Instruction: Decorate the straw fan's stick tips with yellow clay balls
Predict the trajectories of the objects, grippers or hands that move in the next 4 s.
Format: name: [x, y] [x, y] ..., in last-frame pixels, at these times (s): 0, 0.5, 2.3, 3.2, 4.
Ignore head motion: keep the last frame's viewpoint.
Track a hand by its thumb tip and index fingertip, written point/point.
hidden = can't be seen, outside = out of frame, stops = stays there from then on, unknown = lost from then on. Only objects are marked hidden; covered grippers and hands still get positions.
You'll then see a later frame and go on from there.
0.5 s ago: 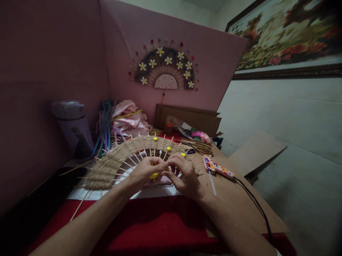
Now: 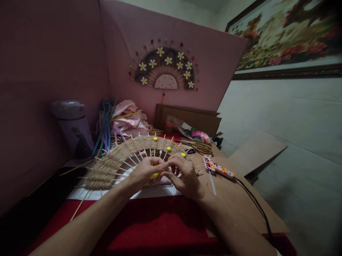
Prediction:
floral-patterned hot glue gun: [216, 167] [216, 167] [213, 165] [250, 143] [157, 142]
lump of yellow clay: [154, 176] [154, 176] [144, 162] hidden hidden
left hand: [168, 164]/[163, 171] [168, 164]/[163, 171] [155, 148]/[153, 154] [146, 142]/[144, 147] [135, 138]/[135, 143]
right hand: [163, 172]/[165, 169] [163, 172]/[166, 169] [217, 168]/[213, 167] [237, 152]/[238, 158] [154, 149]/[159, 155]

